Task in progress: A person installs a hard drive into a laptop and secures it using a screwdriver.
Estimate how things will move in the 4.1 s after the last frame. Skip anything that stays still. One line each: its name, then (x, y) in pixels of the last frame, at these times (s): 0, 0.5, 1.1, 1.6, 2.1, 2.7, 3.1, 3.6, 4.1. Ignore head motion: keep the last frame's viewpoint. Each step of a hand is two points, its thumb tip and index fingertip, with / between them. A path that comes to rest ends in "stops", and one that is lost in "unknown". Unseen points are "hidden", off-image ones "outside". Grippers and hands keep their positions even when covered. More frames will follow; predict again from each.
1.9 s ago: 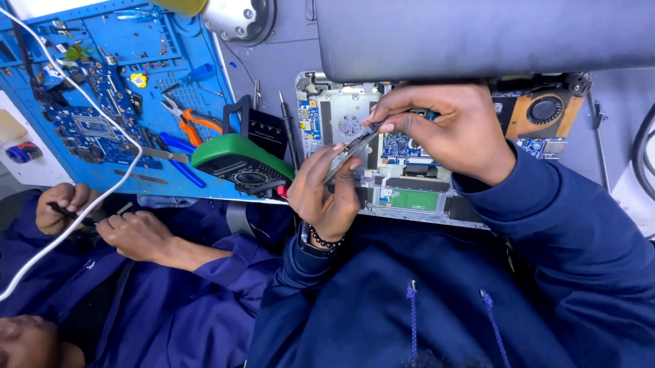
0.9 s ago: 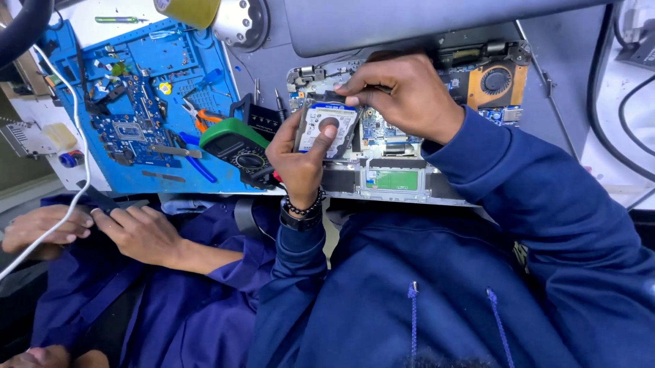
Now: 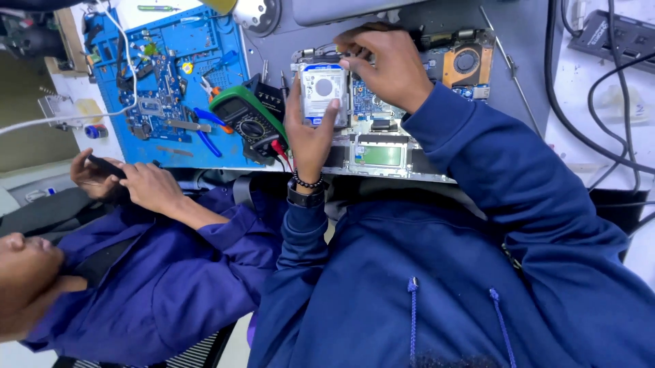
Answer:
2.5-inch hard drive with white and blue label: (323, 94) (323, 101) (321, 97) (317, 100) (326, 96) (315, 104) stops
long screwdriver with red handle: (516, 82) (516, 82) (516, 82) (516, 82) (516, 82) (516, 82) (516, 82) (516, 82) (502, 99)
left hand: (334, 102)/(298, 75) (357, 126)/(314, 93) (349, 120)/(329, 90) (343, 124)/(339, 111) (354, 125)/(337, 105) (338, 145)/(328, 129) (344, 129)/(327, 112) (344, 128)/(329, 113) (342, 130)/(331, 121)
right hand: (340, 59)/(339, 45) (338, 74)/(332, 56) (332, 70)/(327, 53) (335, 60)/(333, 46) (342, 51)/(340, 45) (317, 157)/(316, 148) (396, 194)/(394, 187) (501, 169)/(510, 162) (514, 161)/(527, 151)

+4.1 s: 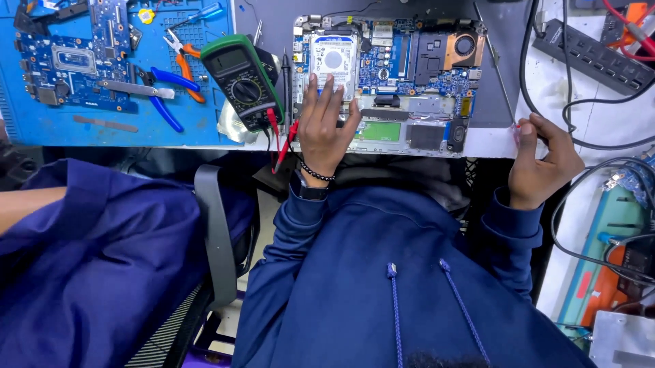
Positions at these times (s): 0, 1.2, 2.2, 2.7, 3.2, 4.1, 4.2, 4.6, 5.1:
left hand: (351, 102)/(343, 90) (355, 104)/(356, 105) (350, 104)/(348, 99) (353, 103)/(354, 99) (353, 104)/(355, 105) (358, 98)/(346, 82) stops
right hand: (530, 123)/(533, 117) (520, 116)/(521, 110) stops

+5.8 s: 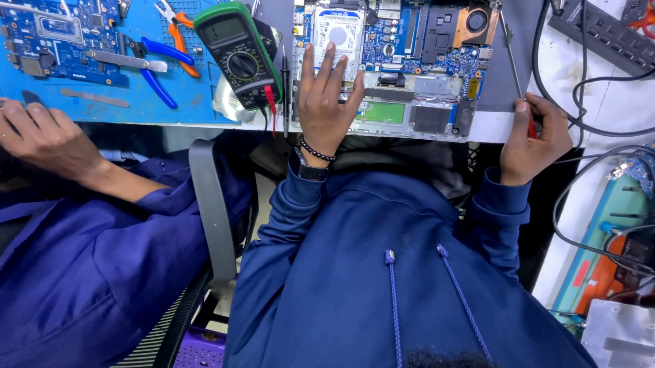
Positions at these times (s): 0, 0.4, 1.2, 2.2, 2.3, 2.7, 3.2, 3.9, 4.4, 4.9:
long screwdriver with red handle: (514, 70) (517, 70) (519, 65) (537, 105) (536, 104) (537, 107) (521, 120) (485, 128) (487, 132) (488, 134)
left hand: (360, 76)/(348, 60) (362, 75)/(348, 59) (362, 74)/(351, 58) outside outside outside (408, 73)/(413, 78) (366, 74)/(373, 74) (368, 78)/(378, 75) (369, 78)/(379, 76)
right hand: (524, 101)/(527, 96) (527, 101)/(529, 97) (530, 104)/(532, 94) (590, 140)/(591, 136) (588, 139)/(591, 135) (593, 143)/(592, 139) (611, 156)/(599, 148) (583, 158)/(577, 151) (581, 164)/(574, 157) (580, 164)/(573, 157)

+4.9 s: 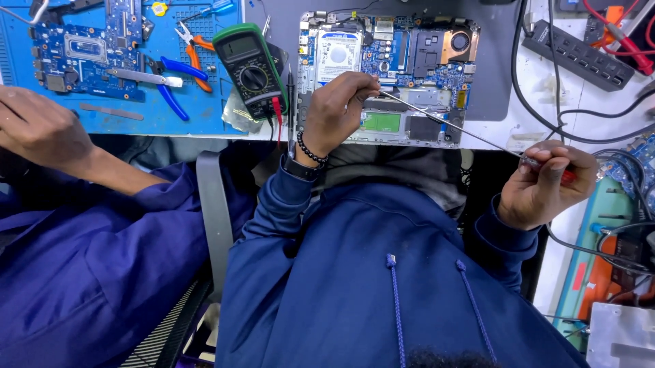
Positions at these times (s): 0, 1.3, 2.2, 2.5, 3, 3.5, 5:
long screwdriver with red handle: (477, 137) (499, 89) (409, 38) (395, 35) (397, 33) (398, 34) (385, 49)
left hand: (367, 88)/(376, 85) (353, 102)/(347, 62) (353, 99)/(351, 87) (352, 100)/(350, 87) (352, 100)/(350, 89) (352, 100)/(350, 89) (380, 61)/(382, 47)
right hand: (562, 158)/(556, 155) (519, 85)/(548, 69) (412, 23)/(419, 25) (396, 15)/(407, 19) (395, 16)/(405, 20) (392, 21)/(403, 23) (364, 47)/(390, 37)

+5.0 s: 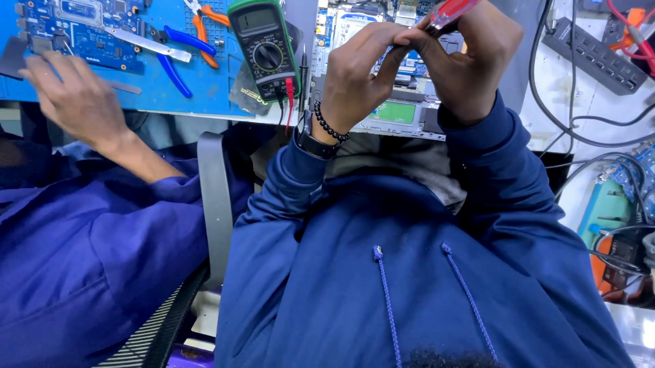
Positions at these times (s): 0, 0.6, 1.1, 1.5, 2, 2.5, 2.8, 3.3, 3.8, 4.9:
long screwdriver with red handle: (417, 36) (415, 36) (417, 36) (417, 39) (415, 44) (417, 50) (419, 52) (428, 51) (436, 51) (441, 64)
left hand: (408, 48)/(412, 33) (407, 52)/(410, 37) (408, 55)/(411, 40) (407, 56)/(411, 42) (407, 60)/(410, 44) (387, 66)/(387, 36) (364, 61)/(384, 51) (359, 63)/(382, 55) (376, 60)/(382, 53) (382, 60)/(392, 47)
right hand: (397, 31)/(424, 23) (396, 43)/(419, 28) (394, 49)/(421, 30) (394, 51)/(422, 31) (394, 55)/(421, 33) (392, 57)/(421, 45) (392, 55)/(422, 48) (401, 53)/(431, 46) (407, 51)/(440, 45) (412, 63)/(440, 62)

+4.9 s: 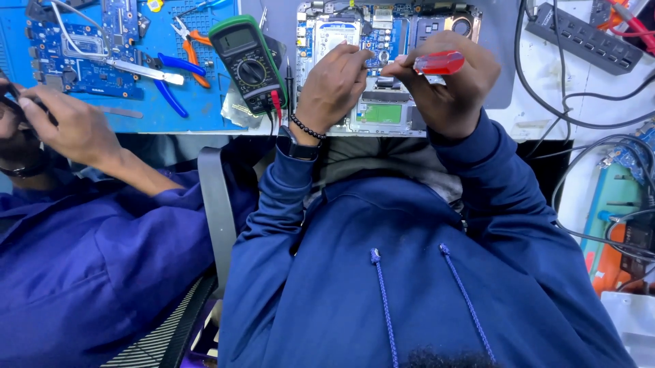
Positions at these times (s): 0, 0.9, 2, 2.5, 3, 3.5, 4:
long screwdriver with red handle: (407, 66) (407, 54) (404, 51) (402, 53) (400, 55) (405, 53) (404, 51)
right hand: (380, 69)/(407, 65) (380, 57)/(408, 51) (379, 56)/(403, 45) (378, 57)/(400, 48) (376, 61)/(402, 50) (381, 56)/(403, 46) (376, 54)/(403, 49)

